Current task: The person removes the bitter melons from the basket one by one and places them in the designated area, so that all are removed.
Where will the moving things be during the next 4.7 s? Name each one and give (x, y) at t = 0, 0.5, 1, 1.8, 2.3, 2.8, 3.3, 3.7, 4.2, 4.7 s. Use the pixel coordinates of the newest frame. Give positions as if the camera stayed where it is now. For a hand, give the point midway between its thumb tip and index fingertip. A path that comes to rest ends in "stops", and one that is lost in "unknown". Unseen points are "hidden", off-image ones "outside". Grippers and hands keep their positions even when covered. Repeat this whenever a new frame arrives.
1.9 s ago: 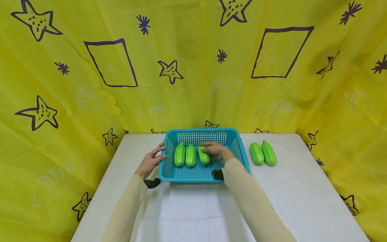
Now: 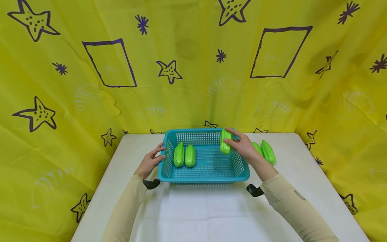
green bitter melon: (226, 141) (237, 143) (258, 136) (278, 146) (281, 149) (281, 154) (280, 155) stops
right hand: (227, 134) (239, 135) (261, 128) (281, 137) (280, 143) (280, 147) stops

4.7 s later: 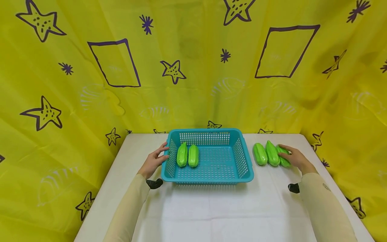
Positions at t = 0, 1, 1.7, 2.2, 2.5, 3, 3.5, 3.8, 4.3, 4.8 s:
right hand: (282, 149) (283, 148) (283, 130) (271, 126) (264, 125) (247, 129) (234, 131) (228, 129) (216, 133) (208, 137)

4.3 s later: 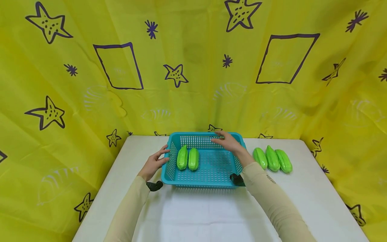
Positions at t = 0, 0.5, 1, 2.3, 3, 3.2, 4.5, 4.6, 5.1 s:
green bitter melon: (193, 159) (193, 159) (193, 159) (193, 159) (198, 161) (198, 161) (205, 143) (208, 141) (225, 144)
right hand: (216, 136) (208, 140) (200, 146) (194, 155) (194, 159) (194, 158) (202, 140) (206, 138) (224, 139)

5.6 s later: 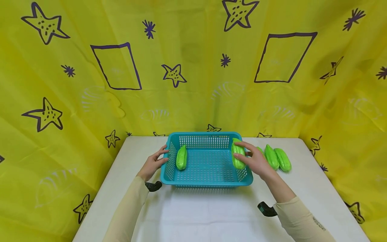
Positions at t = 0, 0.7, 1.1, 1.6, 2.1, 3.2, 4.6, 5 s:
green bitter melon: (238, 154) (263, 169) (274, 174) (277, 180) (269, 185) stops
right hand: (238, 149) (264, 162) (277, 167) (276, 173) (268, 179) (266, 179) (282, 152) (271, 148)

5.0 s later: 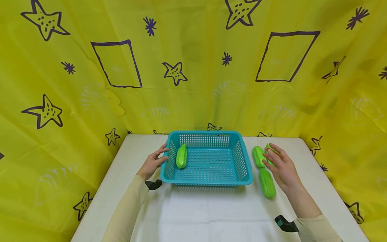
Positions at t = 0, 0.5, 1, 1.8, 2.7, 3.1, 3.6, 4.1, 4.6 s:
right hand: (271, 148) (258, 143) (237, 132) (198, 133) (188, 140) (183, 144) (181, 151) (180, 154) (180, 156)

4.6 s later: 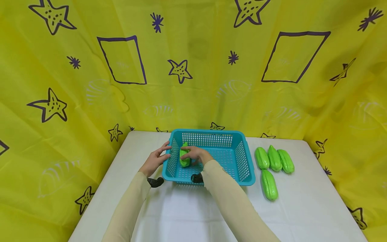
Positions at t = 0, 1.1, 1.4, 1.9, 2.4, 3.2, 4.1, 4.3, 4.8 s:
green bitter melon: (185, 155) (194, 156) (194, 156) (196, 155) (198, 154) (203, 149) (211, 147) (214, 147) (223, 146)
right hand: (183, 154) (191, 154) (192, 153) (193, 151) (196, 151) (200, 146) (209, 143) (214, 143) (222, 142)

